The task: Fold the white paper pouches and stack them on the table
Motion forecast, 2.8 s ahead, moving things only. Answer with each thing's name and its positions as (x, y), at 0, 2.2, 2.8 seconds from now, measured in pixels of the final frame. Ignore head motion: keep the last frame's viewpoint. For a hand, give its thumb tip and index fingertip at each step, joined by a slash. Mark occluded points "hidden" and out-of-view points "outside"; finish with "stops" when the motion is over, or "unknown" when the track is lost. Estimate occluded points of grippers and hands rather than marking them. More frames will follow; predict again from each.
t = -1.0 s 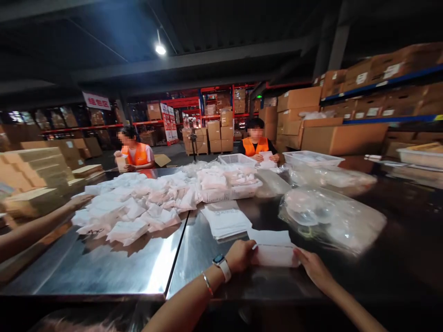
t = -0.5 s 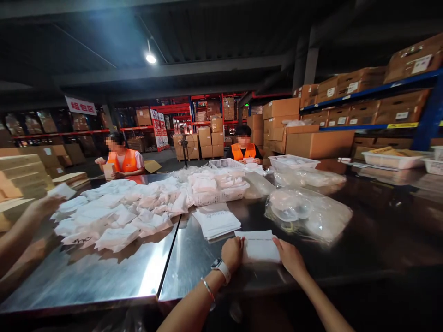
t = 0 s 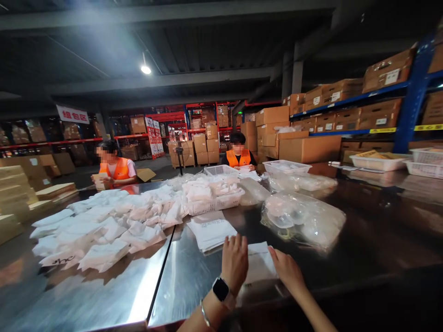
left hand: (241, 249)/(245, 241) (208, 232)/(212, 235) (210, 233)/(212, 236)
right hand: (269, 247)/(270, 260) (269, 239)/(265, 239) (290, 218)/(288, 219)

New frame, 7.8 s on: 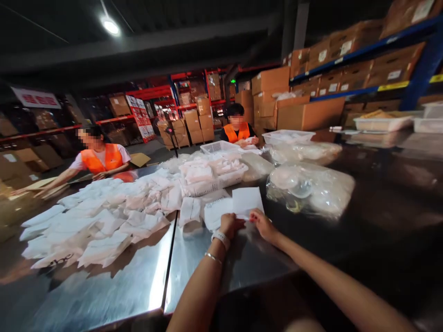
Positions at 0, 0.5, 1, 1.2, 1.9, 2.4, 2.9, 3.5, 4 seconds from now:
white paper pouch: (248, 203) (258, 208) (259, 209) (260, 210) (260, 211) (269, 215) (269, 214) (271, 215) (272, 214)

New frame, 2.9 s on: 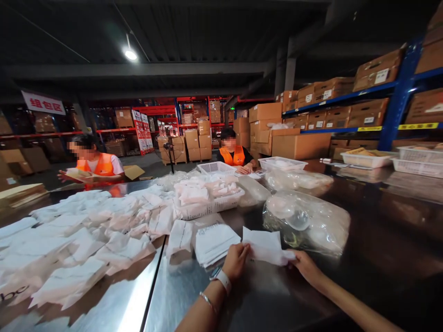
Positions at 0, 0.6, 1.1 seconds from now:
left hand: (251, 242)/(250, 255) (269, 276)/(264, 259) (259, 244)/(255, 247)
right hand: (282, 251)/(283, 263) (284, 245)/(282, 253) (289, 243)/(287, 253)

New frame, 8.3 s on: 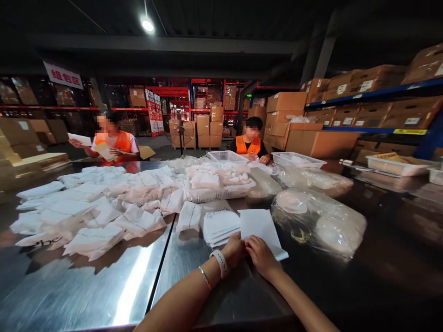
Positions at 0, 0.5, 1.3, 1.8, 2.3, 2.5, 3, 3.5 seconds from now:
white paper pouch: (262, 232) (268, 243) (269, 245) (269, 244) (269, 247) (268, 243) (267, 235) (262, 242)
left hand: (252, 240)/(255, 237) (257, 253)/(254, 234) (250, 250)/(262, 241) (256, 263)/(264, 236) (260, 256)/(268, 245) (260, 254)/(268, 247) (250, 226)/(249, 239) (242, 226)/(243, 234)

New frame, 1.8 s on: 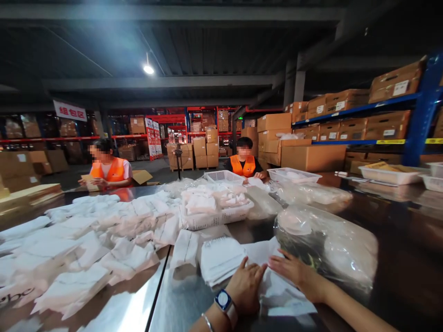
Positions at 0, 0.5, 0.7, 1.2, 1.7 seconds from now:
white paper pouch: (276, 277) (276, 281) (274, 275) (271, 265) (267, 274)
left hand: (263, 304)/(268, 266) (266, 294)/(274, 278) (266, 291)/(274, 281) (250, 255)/(252, 272) (242, 256)/(245, 265)
right hand: (291, 282)/(266, 267) (296, 290)/(279, 286) (295, 295)/(280, 285) (289, 266)/(295, 284) (283, 266)/(290, 286)

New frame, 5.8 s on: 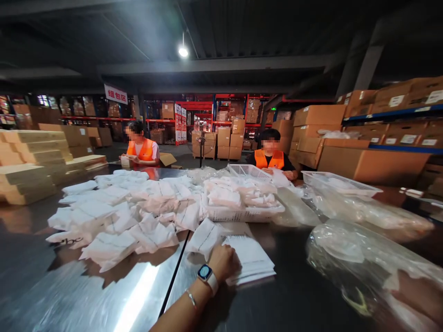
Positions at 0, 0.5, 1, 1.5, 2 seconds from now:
white paper pouch: (248, 254) (248, 254) (247, 253) (267, 275) (265, 269)
round translucent pad: hidden hidden (391, 289) (299, 274) (293, 315)
left hand: (233, 261)/(233, 261) (231, 260)/(234, 262) (232, 254)/(237, 255) (252, 279)/(255, 283) (254, 278)/(255, 284)

